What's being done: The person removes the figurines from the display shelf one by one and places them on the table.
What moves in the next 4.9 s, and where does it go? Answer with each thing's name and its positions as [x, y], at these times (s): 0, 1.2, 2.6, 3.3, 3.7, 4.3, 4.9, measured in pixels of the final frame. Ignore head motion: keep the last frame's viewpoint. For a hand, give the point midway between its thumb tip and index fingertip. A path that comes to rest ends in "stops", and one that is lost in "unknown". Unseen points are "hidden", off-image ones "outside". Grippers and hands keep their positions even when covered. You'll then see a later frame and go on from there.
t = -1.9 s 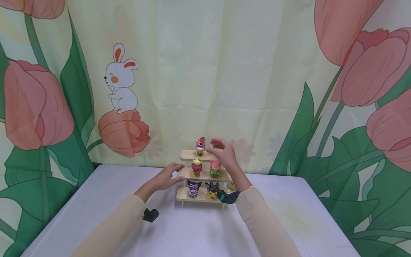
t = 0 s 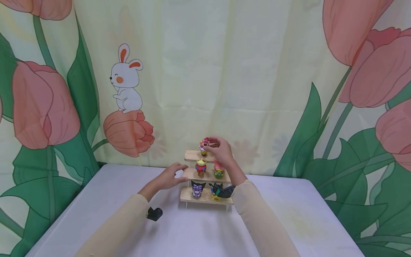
pink bear ice cream figurine: [205, 146] [204, 146] [212, 147] [217, 148] [220, 149] [221, 150] [227, 152]
right hand: [209, 143] [207, 143] [215, 144] [221, 146] [224, 147] [225, 147] [231, 149]

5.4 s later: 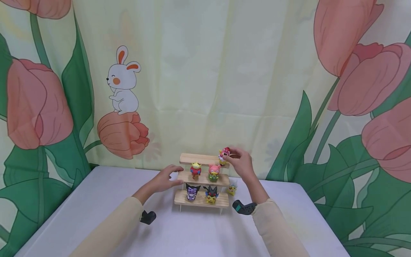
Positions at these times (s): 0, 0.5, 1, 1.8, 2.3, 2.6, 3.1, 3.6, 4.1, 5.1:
pink bear ice cream figurine: [224, 156] [226, 157] [228, 157] [230, 158] [231, 160] [231, 160] [233, 162] [236, 165] [239, 167] [242, 173]
right hand: [228, 152] [230, 152] [232, 153] [234, 155] [235, 157] [236, 157] [238, 160] [240, 162] [243, 164] [246, 170]

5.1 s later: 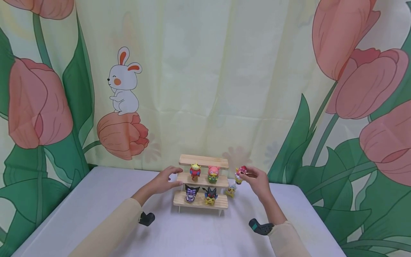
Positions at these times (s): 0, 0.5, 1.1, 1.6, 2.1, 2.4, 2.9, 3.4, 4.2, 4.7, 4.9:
pink bear ice cream figurine: [241, 174] [242, 176] [243, 179] [243, 182] [245, 184] [247, 184] [245, 187] stops
right hand: [245, 172] [247, 174] [247, 177] [249, 179] [251, 182] stops

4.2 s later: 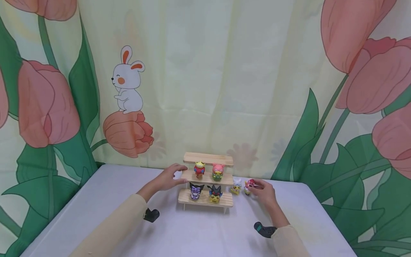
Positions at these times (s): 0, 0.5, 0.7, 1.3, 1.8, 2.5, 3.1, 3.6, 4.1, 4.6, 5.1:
right hand: [255, 185] [255, 185] [256, 183] [259, 180] [254, 179] [244, 177] [240, 177] [233, 175] [227, 172] [224, 171] [221, 171]

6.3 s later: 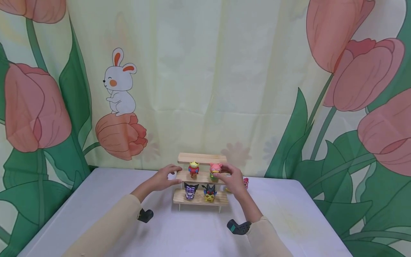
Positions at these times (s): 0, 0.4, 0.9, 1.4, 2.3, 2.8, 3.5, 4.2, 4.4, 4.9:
pink-hooded green figurine: [215, 171] [219, 172] [222, 172] [228, 173] [236, 180] [237, 184] [237, 189] [235, 193] stops
right hand: [219, 170] [222, 170] [225, 171] [232, 173] [241, 179] [242, 184] [242, 189] [240, 193] stops

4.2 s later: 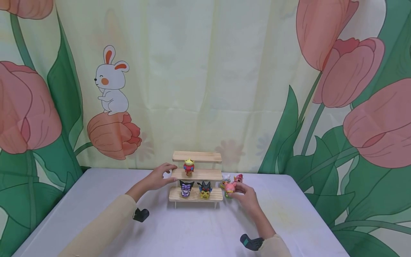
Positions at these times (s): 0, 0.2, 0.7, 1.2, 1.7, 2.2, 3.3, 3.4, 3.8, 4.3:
right hand: [235, 189] [234, 190] [233, 191] [233, 193] [233, 193] [233, 191] [234, 181] [233, 180] [227, 174] [218, 171]

